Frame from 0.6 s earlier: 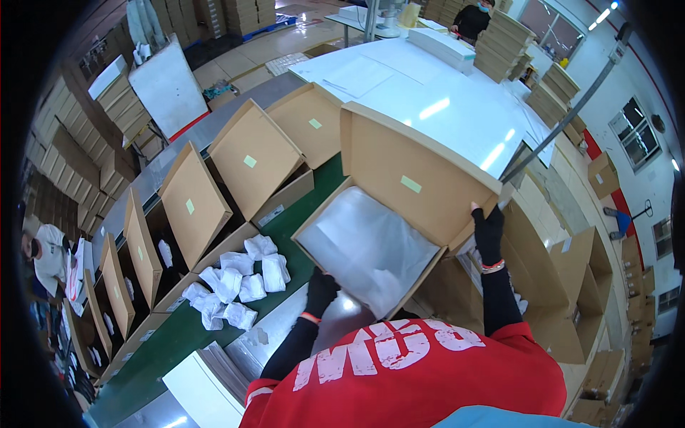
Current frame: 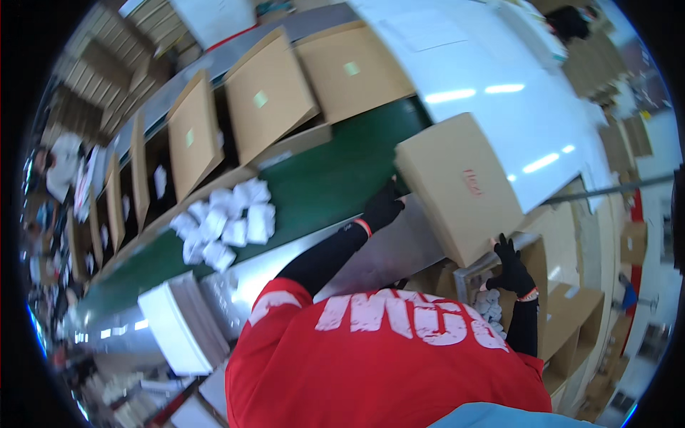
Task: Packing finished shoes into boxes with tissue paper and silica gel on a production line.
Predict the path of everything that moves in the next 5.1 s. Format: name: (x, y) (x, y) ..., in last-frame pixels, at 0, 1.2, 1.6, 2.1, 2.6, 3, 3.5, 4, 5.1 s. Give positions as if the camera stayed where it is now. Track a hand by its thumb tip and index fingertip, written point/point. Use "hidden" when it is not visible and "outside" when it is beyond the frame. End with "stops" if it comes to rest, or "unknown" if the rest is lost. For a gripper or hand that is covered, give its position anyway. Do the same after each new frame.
brown shoebox with red logo: (458, 188) (495, 138) (495, 145) stops
brown shoebox with green sticker: (342, 79) (342, 79) (340, 76) (350, 96) (381, 199) (383, 196) (381, 195) (369, 194) (374, 188)
pile of small white packets: (223, 223) (190, 240) (184, 240) (190, 239) stops
black ankle boot: hidden hidden hidden hidden (314, 202) (310, 209) (245, 232) (198, 323) (192, 322)
black ankle boot: hidden hidden hidden hidden (355, 213) (352, 210) (291, 228) (227, 299) (237, 291)
left hand: (405, 199)/(393, 177) (229, 233)/(217, 212) (219, 238)/(220, 228) (220, 255)/(212, 230) (336, 220)/(317, 187) (351, 249)/(340, 216) (263, 272)/(234, 247) (237, 329)/(217, 317) (185, 410)/(185, 411)
right hand: (485, 280)/(498, 235) (479, 166)/(492, 142) (322, 155)/(309, 131) (336, 144)/(327, 138) (341, 268)/(336, 258) (340, 272)/(329, 255) (342, 275)/(331, 260) (341, 280)/(334, 264) (327, 289)/(324, 272)

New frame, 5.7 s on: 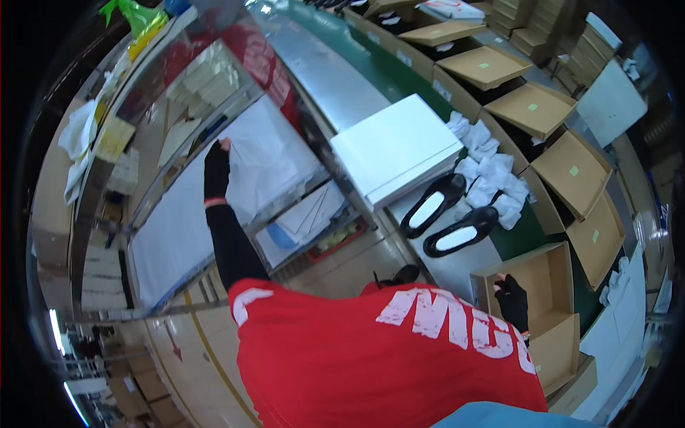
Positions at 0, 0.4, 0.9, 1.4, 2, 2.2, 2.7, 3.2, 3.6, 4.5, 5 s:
brown shoebox with green sticker: (538, 310) (541, 341) stops
black ankle boot: (432, 204) (432, 204) (432, 204) (432, 204) (432, 204) (432, 204) (432, 204) (432, 204) (431, 199) (532, 301) (528, 325)
white tissue paper sheet: (219, 198) (266, 184) (473, 235) (514, 286) (523, 313) (529, 316) (535, 328) (526, 314) (517, 314) (563, 344) (527, 338)
left hand: (226, 136)/(230, 142) (268, 133)/(282, 127) (521, 267)/(534, 247) (493, 191)/(508, 186) (514, 248)/(532, 231) (509, 265)/(525, 246) (510, 293)/(526, 274) (497, 303)/(518, 285) (422, 233)/(424, 190) (558, 278)/(550, 265) (487, 297)/(507, 286)
right hand: (496, 287)/(500, 276) (496, 254)/(482, 259) (547, 290)/(531, 285) (570, 377)/(574, 373) (543, 418)/(556, 408) (570, 412)/(584, 403) (556, 272)/(565, 268) (506, 314)/(539, 295) (488, 330)/(522, 306) (536, 328)/(541, 298) (533, 326)/(528, 320)

